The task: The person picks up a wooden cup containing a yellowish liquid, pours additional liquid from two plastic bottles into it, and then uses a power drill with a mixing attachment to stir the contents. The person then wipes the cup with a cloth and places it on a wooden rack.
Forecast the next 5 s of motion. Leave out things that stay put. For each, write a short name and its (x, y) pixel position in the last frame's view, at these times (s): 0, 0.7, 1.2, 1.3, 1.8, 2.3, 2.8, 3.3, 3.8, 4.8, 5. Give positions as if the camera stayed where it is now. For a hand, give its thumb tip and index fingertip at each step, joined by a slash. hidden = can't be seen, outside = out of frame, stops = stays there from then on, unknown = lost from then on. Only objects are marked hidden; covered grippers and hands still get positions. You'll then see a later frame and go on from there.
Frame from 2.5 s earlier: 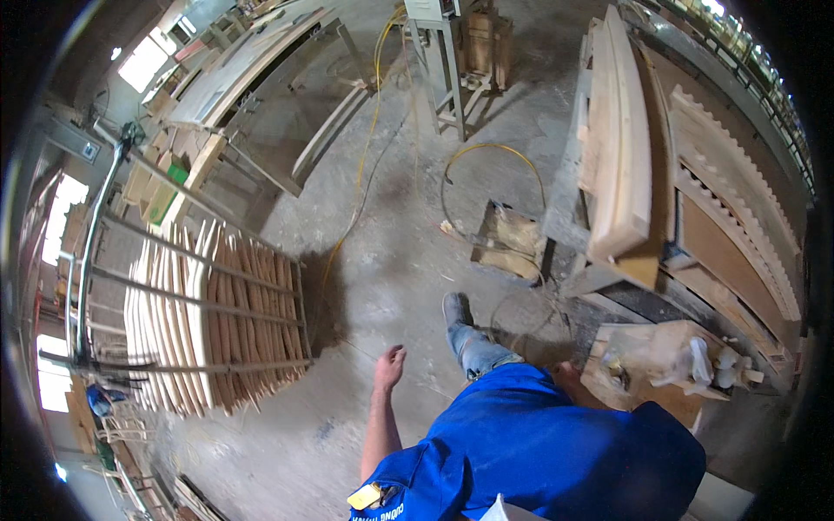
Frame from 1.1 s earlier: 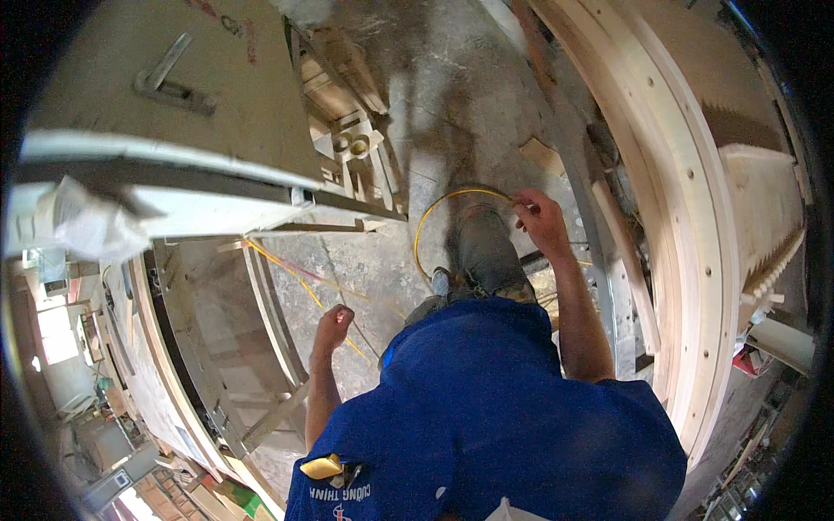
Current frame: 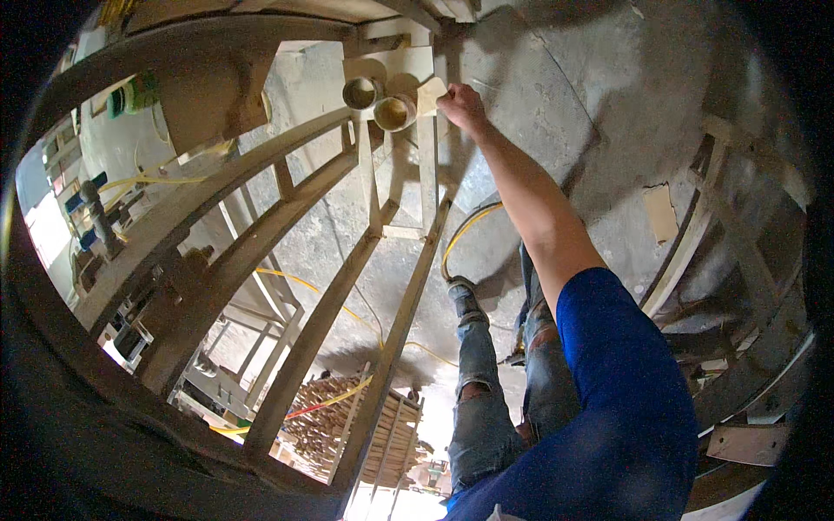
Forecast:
cup with flat wooden handle: (401, 111) (517, 208) outside outside outside outside (587, 420) (520, 236) (451, 128) outside outside
left hand: (433, 475)/(439, 475) (411, 460)/(416, 458) (382, 416)/(384, 413) (381, 413)/(380, 411) (404, 451)/(403, 447) (411, 451)/(409, 446) (413, 455)/(412, 448) (405, 445)/(400, 443) (426, 482)/(429, 486) outside outside
right hand: (436, 102)/(445, 97) (562, 239)/(557, 215) (582, 520)/(590, 517) outside outside outside (626, 343)/(639, 320) (539, 218)/(564, 190) (473, 144)/(486, 122) outside outside

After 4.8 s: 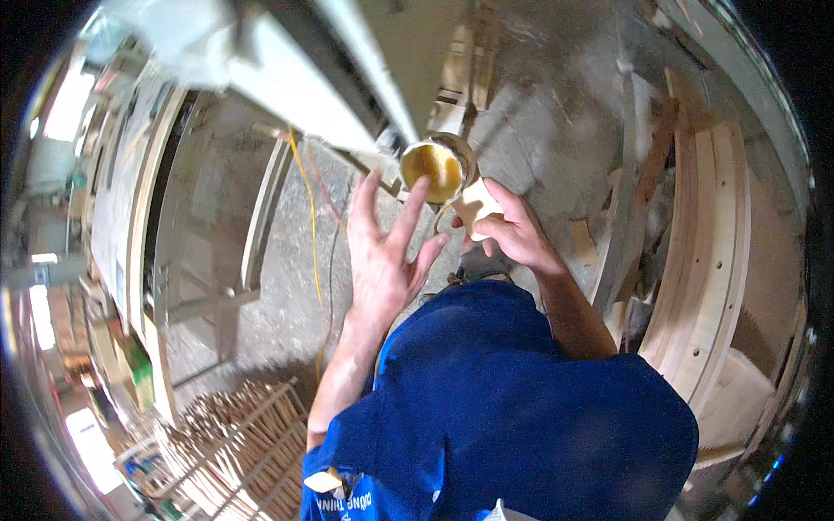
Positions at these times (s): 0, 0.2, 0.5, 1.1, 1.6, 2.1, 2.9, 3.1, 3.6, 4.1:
cup with flat wooden handle: (443, 173) (397, 206) (346, 218) (261, 293) (277, 286) (525, 142) (678, 21) (682, 2) outside outside
left hand: (438, 237)/(419, 185) (414, 247)/(383, 203) (349, 273)/(321, 252) (283, 392)/(297, 394) (284, 344)/(283, 334) (430, 228)/(433, 240) (519, 100)/(517, 112) (549, 64)/(543, 56) outside outside
right hand: (479, 223)/(463, 190) (447, 254)/(426, 222) (400, 256)/(371, 228) (300, 310)/(278, 286) (323, 290)/(306, 267) (543, 183)/(543, 159) (665, 34)/(661, 28) (662, 5)/(662, 4) outside outside

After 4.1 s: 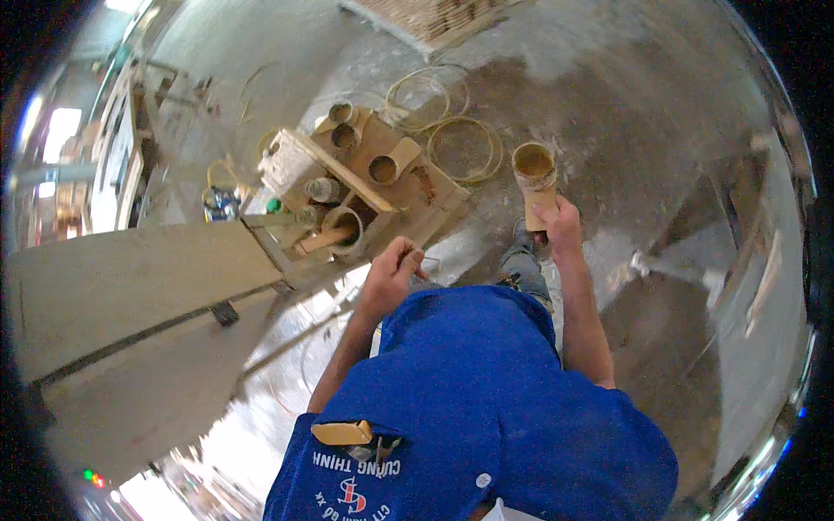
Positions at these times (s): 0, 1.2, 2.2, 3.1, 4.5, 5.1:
cup with flat wooden handle: (536, 175) (388, 256) (535, 268) (412, 202) (402, 198) (402, 193)
clear plastic bottle with green neck ring: (323, 190) (323, 190) (334, 197) (314, 166) (322, 177) (318, 172)
left hand: (422, 255)/(421, 260) (388, 288)/(399, 238) (540, 242)/(523, 254) (438, 175)/(418, 191) (436, 161)/(399, 184) (433, 157)/(399, 177)
right hand: (537, 204)/(537, 198) (427, 229)/(446, 229) (348, 199)/(322, 190) (333, 154)/(288, 173) (318, 149)/(297, 185) (312, 143)/(292, 178)

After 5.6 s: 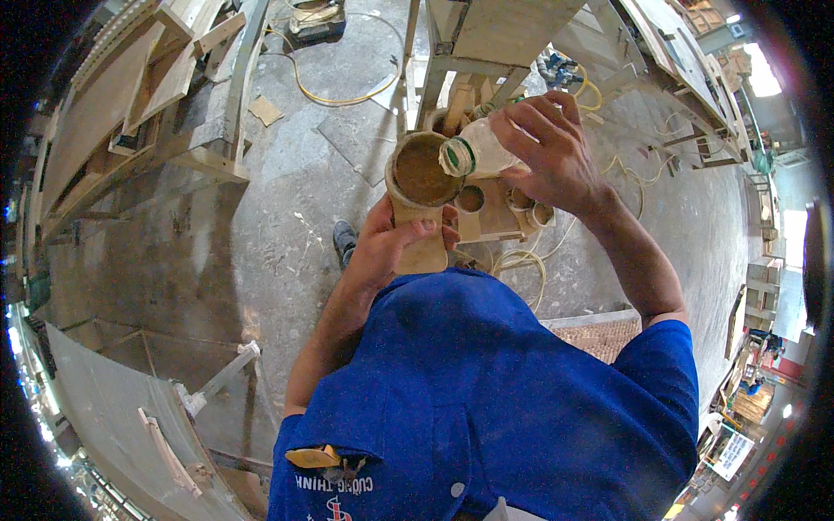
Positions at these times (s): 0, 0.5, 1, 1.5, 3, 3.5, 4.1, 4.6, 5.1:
cup with flat wooden handle: (424, 181) (421, 183) (421, 185) (419, 182) (419, 172) (415, 172) (409, 165) (371, 206) (337, 225)
clear plastic bottle with green neck ring: (486, 146) (485, 146) (483, 147) (485, 149) (488, 196) (486, 201) (471, 191) (524, 128) (495, 145)
left hand: (429, 226)/(435, 189) (428, 225)/(434, 190) (428, 226)/(433, 192) (427, 223)/(431, 188) (429, 211)/(426, 180) (425, 214)/(422, 179) (415, 203)/(414, 179) (384, 234)/(385, 216) (353, 250)/(353, 229)
right hand: (514, 164)/(495, 123) (515, 168)/(496, 123) (515, 166)/(495, 124) (516, 165)/(494, 128) (495, 217)/(478, 178) (492, 220)/(465, 180) (471, 225)/(467, 173) (504, 135)/(531, 119) (483, 154)/(505, 140)

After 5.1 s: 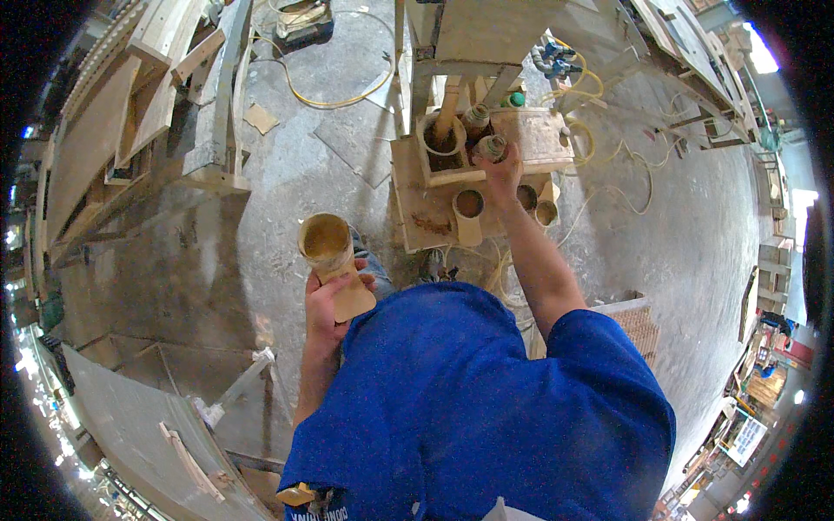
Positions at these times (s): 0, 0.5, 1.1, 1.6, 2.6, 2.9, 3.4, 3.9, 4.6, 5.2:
cup with flat wooden handle: (330, 251) (310, 260) (306, 256) (296, 257) (312, 254) (306, 260) (331, 254) (378, 217) (379, 210) (382, 216)
plastic bottle of amber liquid: (476, 121) (476, 121) (477, 116) (476, 119) (548, 124) (545, 126) (537, 123) (434, 165) (409, 170) (409, 175)
left hand: (347, 276)/(346, 253) (328, 286)/(326, 262) (325, 280)/(323, 258) (318, 278)/(314, 254) (333, 282)/(328, 255) (327, 287)/(321, 261) (348, 285)/(345, 259) (390, 257)/(392, 227) stops
right hand: (480, 156)/(503, 139) (516, 132)/(521, 129) (468, 127)/(488, 103) (475, 123)/(494, 104) (541, 129)/(569, 123) (535, 129)/(554, 121) (526, 133)/(546, 113) (493, 149)/(472, 122) (488, 131)/(454, 111) (486, 129)/(456, 111)

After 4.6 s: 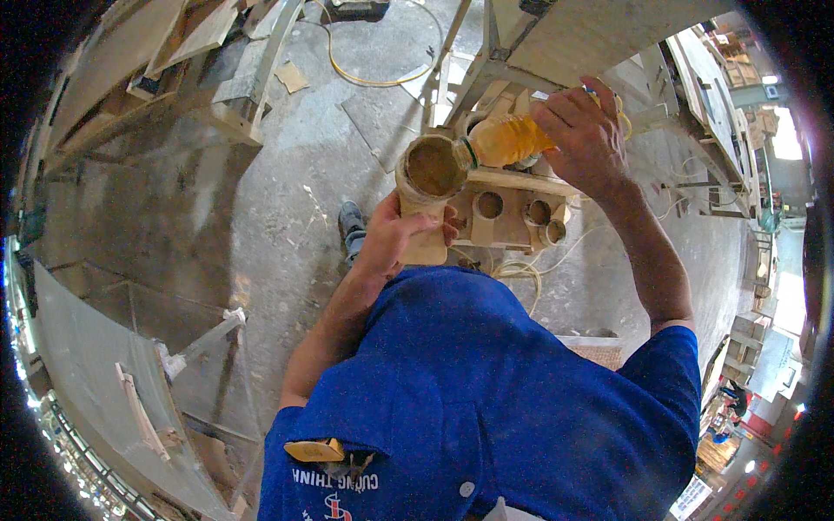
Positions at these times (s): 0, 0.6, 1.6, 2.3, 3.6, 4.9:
plastic bottle of amber liquid: (508, 139) (513, 141) (513, 140) (511, 138) (518, 140) (513, 175)
right hand: (553, 136)/(535, 109) (553, 133)/(537, 110) (558, 132)/(542, 108) (557, 128)/(540, 103) (566, 131)/(555, 108) (530, 208)/(529, 164)

